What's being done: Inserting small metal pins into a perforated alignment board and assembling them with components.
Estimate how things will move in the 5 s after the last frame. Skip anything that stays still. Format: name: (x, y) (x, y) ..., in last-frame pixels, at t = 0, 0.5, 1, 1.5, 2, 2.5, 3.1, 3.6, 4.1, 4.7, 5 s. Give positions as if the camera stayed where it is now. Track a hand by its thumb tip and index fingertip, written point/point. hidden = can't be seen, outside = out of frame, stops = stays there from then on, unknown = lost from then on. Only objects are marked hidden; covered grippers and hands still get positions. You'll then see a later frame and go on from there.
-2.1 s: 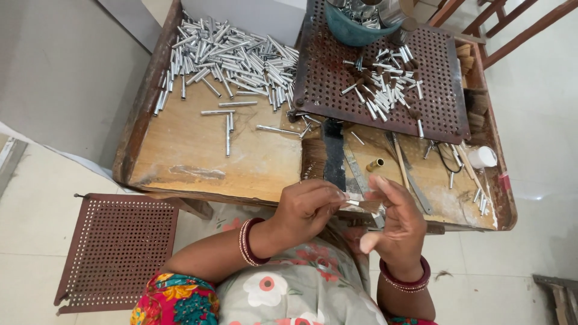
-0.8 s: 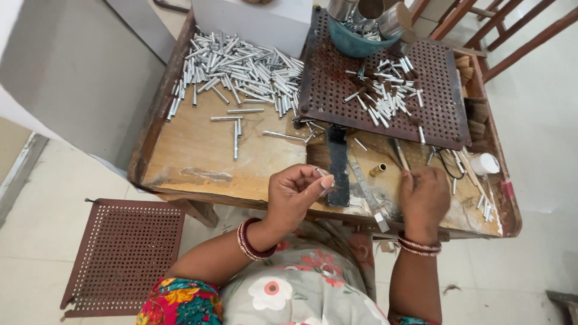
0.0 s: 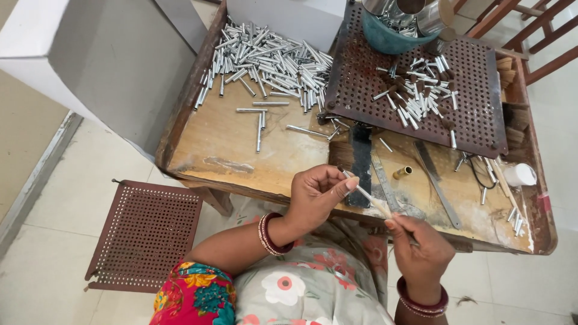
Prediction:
silver metal ferrule with brown bristles: (349, 177) (373, 211) (368, 223) (367, 233) (384, 241) (404, 254) (387, 256) (389, 241) (388, 240) (385, 241) (382, 242)
wooden stick with metal tip: (384, 210) (424, 175) stops
steel ruler: (385, 184) (385, 184) (385, 184) (385, 184) (385, 184) (386, 194) stops
left hand: (351, 183)/(350, 185) (374, 220)/(375, 212) (361, 205)/(361, 209) (374, 226)/(368, 224) (387, 242)/(375, 240) (368, 273)/(374, 257) (391, 251)/(386, 250) (385, 239)/(384, 230) (380, 226)/(382, 222) (379, 228)/(378, 225) (380, 225)/(376, 226)
right hand: (393, 218)/(402, 215) (373, 227)/(379, 216) (371, 232)/(374, 225) (369, 236)/(377, 236) (387, 252)/(396, 246) (413, 262)/(411, 256) (388, 259)/(399, 263) (382, 250)/(384, 240) (387, 252)/(384, 243) (385, 252)/(381, 244) (383, 254)/(381, 245)

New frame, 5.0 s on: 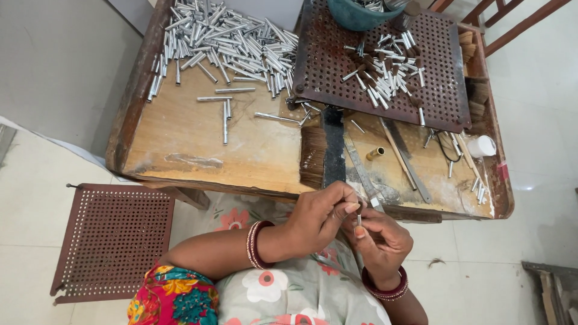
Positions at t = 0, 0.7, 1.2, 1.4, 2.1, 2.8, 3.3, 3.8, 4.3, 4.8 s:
steel ruler: (362, 172) (362, 172) (362, 172) (362, 172) (362, 172) (362, 172) (373, 175) (378, 176) (382, 178) (355, 163)
small brass tube: (376, 153) (376, 153) (376, 153) (376, 155) (378, 158) (395, 167) (408, 174) (416, 211) (383, 181) (381, 163)
left hand: (354, 203)/(351, 205) (358, 217)/(354, 216) (315, 167)/(310, 144) (307, 194)/(317, 140) (278, 158)/(264, 130) (293, 157)/(287, 147) (375, 231)/(377, 216) (371, 228)/(376, 215) (361, 223)/(363, 217) (304, 164)/(321, 138)
right hand: (360, 231)/(358, 222) (351, 236)/(347, 228) (397, 116)/(410, 103) (357, 170)/(362, 157) (371, 164)/(388, 148) (394, 139)/(399, 135) (401, 176)/(414, 164) (397, 208)/(418, 195) (374, 185)/(381, 175) (370, 168)/(378, 163)

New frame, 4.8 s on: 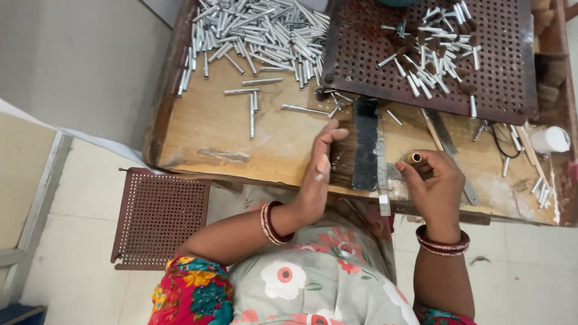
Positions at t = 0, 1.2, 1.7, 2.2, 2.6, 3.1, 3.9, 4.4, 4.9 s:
small tuft of brown bristles: hidden (333, 166) (362, 179) (427, 162) (417, 158) hidden hidden hidden hidden
left hand: (321, 160)/(344, 131) (329, 174)/(327, 167) (358, 179)/(351, 182) (371, 226)/(374, 188) (403, 164)/(429, 123) (408, 164)/(442, 101) (338, 128)/(332, 124) (331, 131)/(327, 129) (329, 134)/(324, 130)
right hand: (400, 164)/(410, 159) (339, 167)/(343, 164) (365, 181)/(372, 178) (434, 164)/(434, 161) (423, 157)/(420, 156) (395, 184)/(429, 143) (411, 159)/(418, 148) (406, 156)/(421, 155) (398, 156)/(411, 156)

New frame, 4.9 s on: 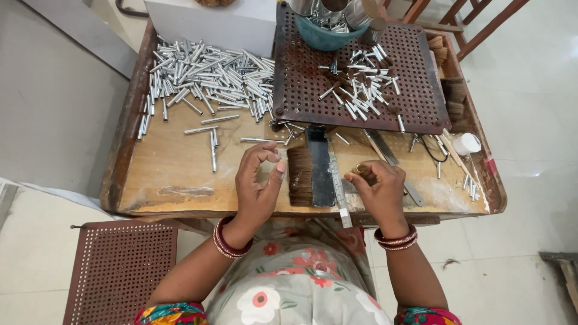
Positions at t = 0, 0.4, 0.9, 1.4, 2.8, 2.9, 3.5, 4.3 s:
silver metal ferrule: hidden hidden hidden hidden (353, 209) (356, 217) (346, 206) (341, 205)
small tuft of brown bristles: hidden hidden (355, 193) (345, 201) (368, 197) (364, 200) (356, 207) (355, 206)
left hand: (282, 163)/(277, 160) (283, 164)/(276, 161) (344, 191)/(346, 186) (341, 196)/(338, 201) (350, 208)/(356, 204) (350, 223)/(351, 217) (334, 207)/(337, 198) (329, 207)/(329, 200)
right hand: (347, 174)/(358, 173) (358, 164)/(361, 164) (372, 193)/(368, 191) (347, 204)/(352, 195) (375, 196)/(371, 193) (371, 196)/(368, 195) (362, 207)/(360, 202) (358, 209)/(363, 197)

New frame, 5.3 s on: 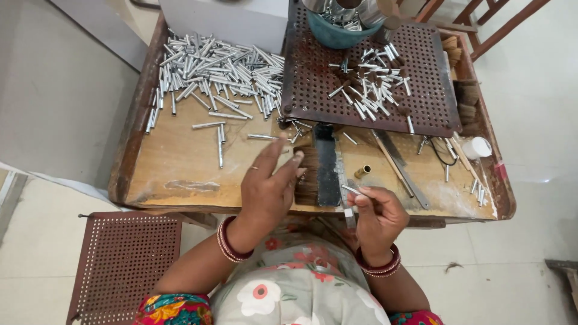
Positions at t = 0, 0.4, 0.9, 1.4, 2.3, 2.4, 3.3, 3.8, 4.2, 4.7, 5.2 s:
silver metal ferrule: (351, 190) (314, 174) (309, 163) (313, 169) (340, 212) (340, 212) (343, 219) (389, 213) (377, 226) (382, 225) (365, 232)
wooden stick with metal tip: (393, 164) (387, 151) (358, 203) (356, 197) (403, 159) stops
steel ruler: (344, 188) (344, 188) (344, 188) (344, 188) (344, 188) (344, 188) (344, 188) (353, 177) (354, 171) (356, 166) (355, 179)
small tuft of brown bristles: hidden hidden hidden hidden hidden hidden hidden (386, 203) (373, 217) stops
left hand: (296, 168)/(299, 151) (317, 180)/(317, 177) (308, 167)/(309, 167) (312, 174)/(313, 174) (333, 198)/(332, 200) (332, 196)/(329, 200) (341, 212)/(341, 210) (331, 240)/(341, 227) (344, 236)/(356, 221) (358, 222)/(361, 212) (359, 214)/(364, 222)
right hand: (361, 196)/(362, 190) (386, 160)/(392, 154) (367, 210)/(374, 207) (361, 203)/(368, 198) (344, 219)/(348, 211) (344, 221)/(350, 213) (339, 238)/(349, 239) (390, 221)/(396, 216) (381, 230)/(380, 225) (383, 232)/(393, 226) (368, 242)/(382, 239)

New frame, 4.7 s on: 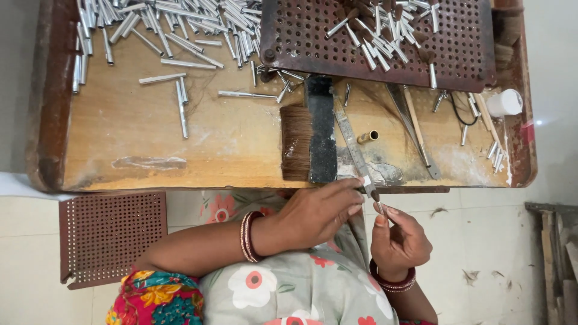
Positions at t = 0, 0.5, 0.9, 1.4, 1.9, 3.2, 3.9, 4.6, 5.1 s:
silver metal ferrule: (380, 208) (361, 226) (359, 228) (374, 207) (374, 207) hidden hidden hidden hidden
steel ruler: (355, 151) (353, 169) (353, 169) (351, 155) (351, 152) (323, 193) stops
small tuft of brown bristles: hidden hidden hidden hidden hidden hidden (291, 160) (325, 185) (313, 179)
left hand: (353, 211)/(357, 199) (354, 212)/(360, 217) (354, 210)/(354, 220) (346, 232)/(332, 216) (344, 216)/(344, 204) (258, 184)/(247, 120) (283, 173)/(281, 159) (319, 192)/(311, 190) (302, 178)/(297, 184)
right hand: (381, 215)/(393, 209) (362, 232)/(379, 230) (362, 235)/(380, 245) (378, 214)/(378, 212) (380, 213)/(379, 208) (308, 185)/(317, 175) (295, 158)/(304, 157) (332, 188)/(340, 191) (381, 181)/(383, 177)

